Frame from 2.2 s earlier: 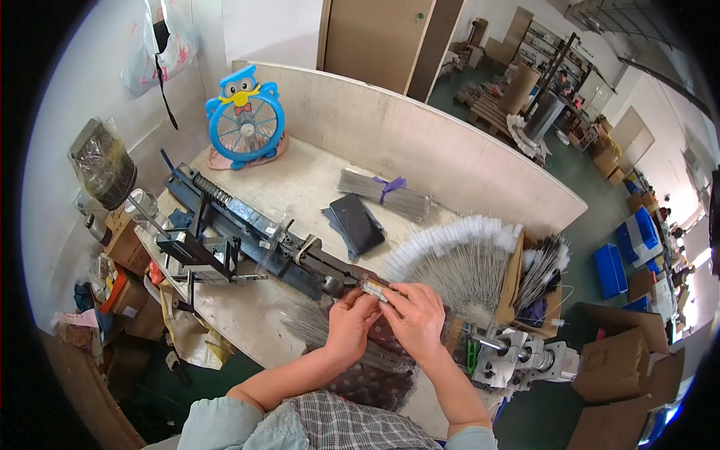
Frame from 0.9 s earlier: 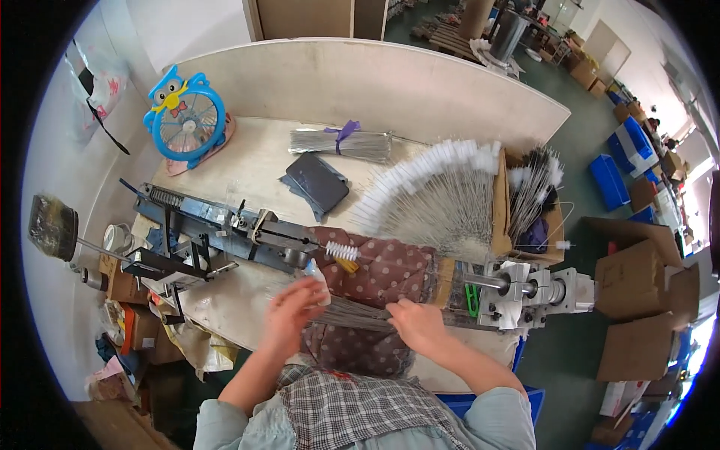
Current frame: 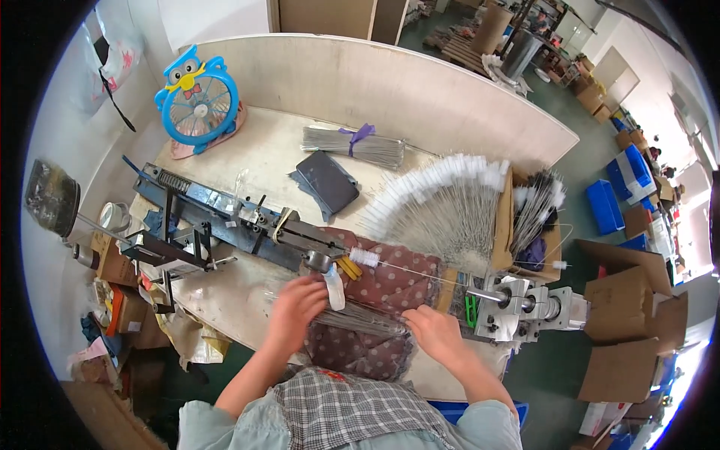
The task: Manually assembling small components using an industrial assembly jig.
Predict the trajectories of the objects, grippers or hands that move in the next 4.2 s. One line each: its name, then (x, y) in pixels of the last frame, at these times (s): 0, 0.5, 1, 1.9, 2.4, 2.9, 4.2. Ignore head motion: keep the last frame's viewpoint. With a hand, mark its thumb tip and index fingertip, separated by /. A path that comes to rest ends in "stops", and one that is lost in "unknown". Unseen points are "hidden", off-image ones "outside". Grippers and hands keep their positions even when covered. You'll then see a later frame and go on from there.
yellow brass bristle holder: (349, 268) (349, 268) (349, 268) (349, 268) (349, 268) hidden (385, 277)
white-wrapped clamp lever: (334, 288) (279, 265) (279, 265) (279, 265) (334, 286) (323, 279) (318, 269)
wire brush with white bristles: hidden (402, 299) (450, 224) (391, 267) stops
left hand: (301, 290)/(308, 281) (313, 291)/(338, 311) (439, 278)/(440, 276) (273, 255)/(294, 264) (337, 274)/(334, 281) (321, 280)/(312, 276) (361, 262)/(367, 264)
right hand: (411, 324)/(408, 317) (470, 309)/(469, 301) (470, 267)/(472, 256) (334, 252)/(339, 249) (362, 259)/(365, 250) (354, 279)/(359, 273) (401, 279)/(402, 267)

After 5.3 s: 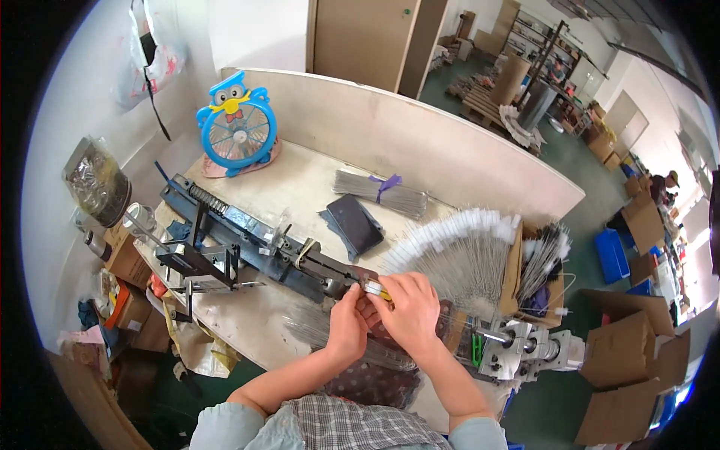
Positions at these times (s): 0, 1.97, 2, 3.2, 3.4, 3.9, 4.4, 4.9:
yellow brass bristle holder: (380, 292) (374, 292) (375, 292) (367, 302) stops
white bristle tuft: (370, 287) (372, 290) (372, 291) (391, 295) stops
left hand: (352, 286)/(371, 290) (368, 294)/(373, 288) (368, 294)/(373, 289) (339, 293)/(363, 295) (331, 313)/(336, 303) (152, 293)/(161, 294) (342, 315)/(346, 311) (335, 318)/(357, 339)
right hand: (376, 297)/(383, 281) (386, 302)/(386, 289) (386, 301)/(385, 288) (412, 327)/(414, 320) (404, 360)/(405, 358) (412, 361)/(412, 356) (419, 363)/(413, 356) (497, 337)/(494, 324)

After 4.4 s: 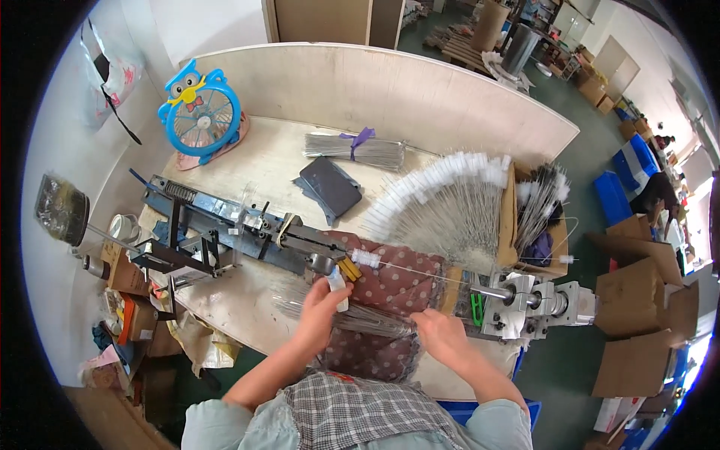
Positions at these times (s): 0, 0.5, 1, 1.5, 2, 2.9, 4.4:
yellow brass bristle holder: (349, 269) (349, 269) (349, 269) (349, 269) (349, 269) (350, 267) (376, 286)
wire brush with white bristles: hidden hidden (445, 220) (390, 275) (400, 270) stops
white bristle tuft: (366, 259) (366, 259) (374, 270) hidden hidden hidden hidden
left hand: (330, 285)/(335, 280) (315, 291)/(341, 311) (434, 281)/(434, 274) (400, 310)/(404, 295) (272, 260)/(298, 277) (339, 290)/(327, 286) (246, 276)/(254, 283)
right hand: (419, 328)/(412, 320) (496, 296)/(492, 282) (479, 268)/(480, 259) (410, 276)/(411, 272) (340, 255)/(345, 252) (351, 278)/(353, 268) (390, 289)/(386, 276)

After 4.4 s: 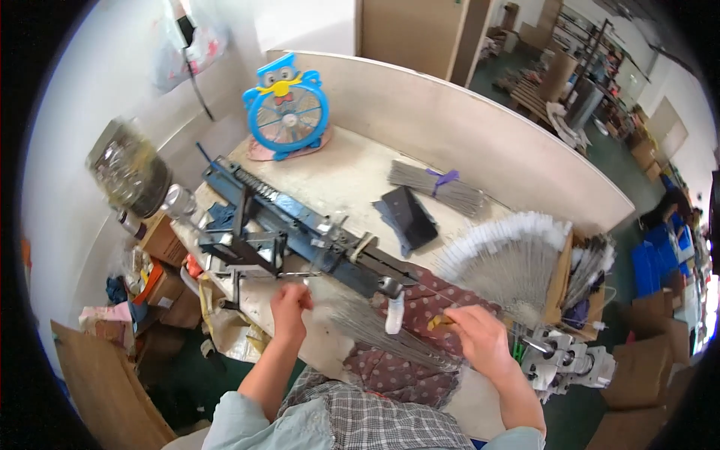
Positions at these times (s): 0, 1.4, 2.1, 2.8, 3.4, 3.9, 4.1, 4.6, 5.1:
yellow brass bristle holder: (440, 322) (429, 293) (429, 290) (429, 292) (426, 290) (427, 290) (424, 294) (415, 301) (415, 301)
white bristle tuft: (306, 283) (427, 289) (430, 288) (429, 290) (429, 290) (433, 291) (433, 296) (442, 296) (442, 296)
left hand: (302, 284)/(308, 292) (404, 283)/(428, 295) (417, 292)/(423, 290) (421, 295)/(425, 292) (419, 294)/(423, 290) (404, 287)/(424, 288) (386, 285)/(419, 291) (392, 326)/(390, 303) (189, 275)/(197, 281)
right hand: (451, 327)/(451, 314) (437, 297)/(442, 286) (439, 305)/(440, 291) (441, 306)/(443, 291) (435, 303)/(440, 290) (445, 309)/(451, 295) (446, 316)/(450, 306) (439, 358)/(442, 353) (441, 360)/(444, 358)

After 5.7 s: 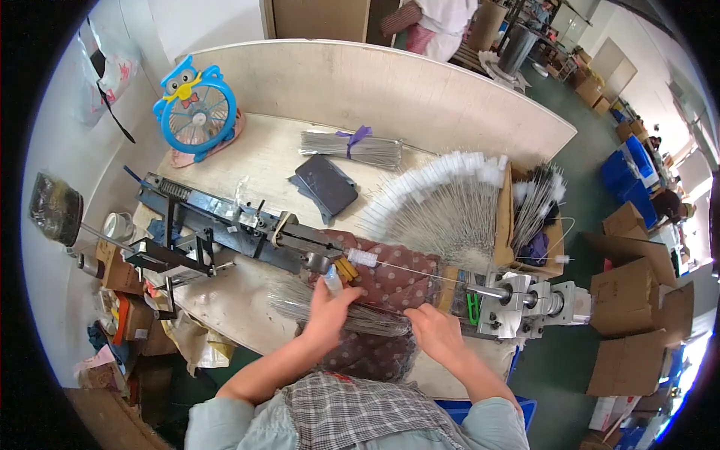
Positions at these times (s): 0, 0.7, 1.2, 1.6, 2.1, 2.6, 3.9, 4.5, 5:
yellow brass bristle holder: (345, 269) (345, 269) (345, 269) (345, 269) (345, 269) (347, 268) (396, 260) (357, 241) (365, 253)
white-wrapped clamp lever: (333, 282) (280, 262) (280, 262) (280, 262) (339, 286) (325, 276) (322, 279) hidden hidden
wire brush with white bristles: (404, 269) (421, 292) hidden hidden hidden hidden hidden hidden hidden
wire brush with white bristles: hidden (463, 209) (396, 268) stops
white bristle tuft: hidden hidden hidden hidden hidden hidden (378, 262) (349, 249) (354, 252)
left hand: (343, 283)/(345, 281) (438, 302)/(437, 296) (422, 291)/(425, 275) (290, 278)/(304, 286) (342, 281)/(323, 292) (343, 288)/(333, 287) (374, 271)/(381, 279) (345, 256)/(353, 259) (350, 258)/(360, 267)
right hand: (412, 325)/(406, 317) (480, 268)/(478, 253) (444, 282)/(445, 278) (339, 254)/(347, 252) (343, 254)/(350, 251) (354, 281)/(355, 274) (407, 266)/(406, 256) (365, 249)/(367, 242) (368, 251)/(368, 245)

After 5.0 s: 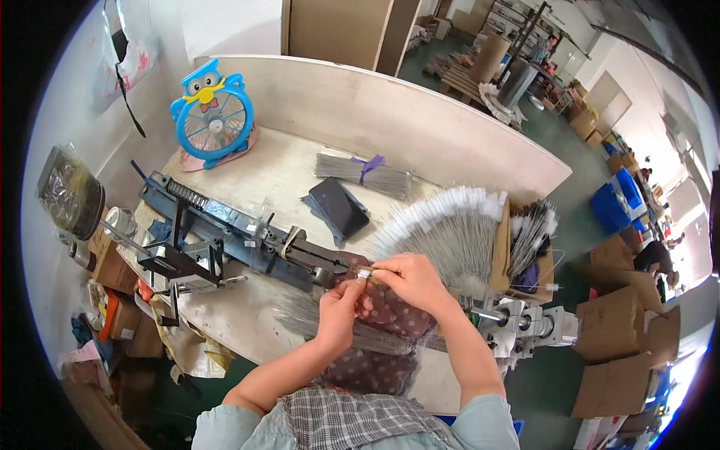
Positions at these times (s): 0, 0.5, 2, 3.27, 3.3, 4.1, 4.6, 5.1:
yellow brass bristle holder: (372, 276) (370, 278) (365, 278) (365, 276) (365, 275) (365, 276) (355, 286) (358, 290)
left hand: (359, 280)/(367, 288) (355, 279)/(363, 288) (357, 280)/(361, 278) (341, 278)/(356, 274) (344, 278)/(358, 274) (357, 280)/(360, 275) (338, 283)/(357, 280) (162, 297)/(173, 298)
right hand: (378, 274)/(376, 269) (377, 274)/(372, 271) (373, 289)/(374, 267) (368, 285)/(370, 267) (370, 285)/(371, 268) (388, 294)/(393, 278) (400, 306)/(404, 296) (400, 340)/(404, 339)

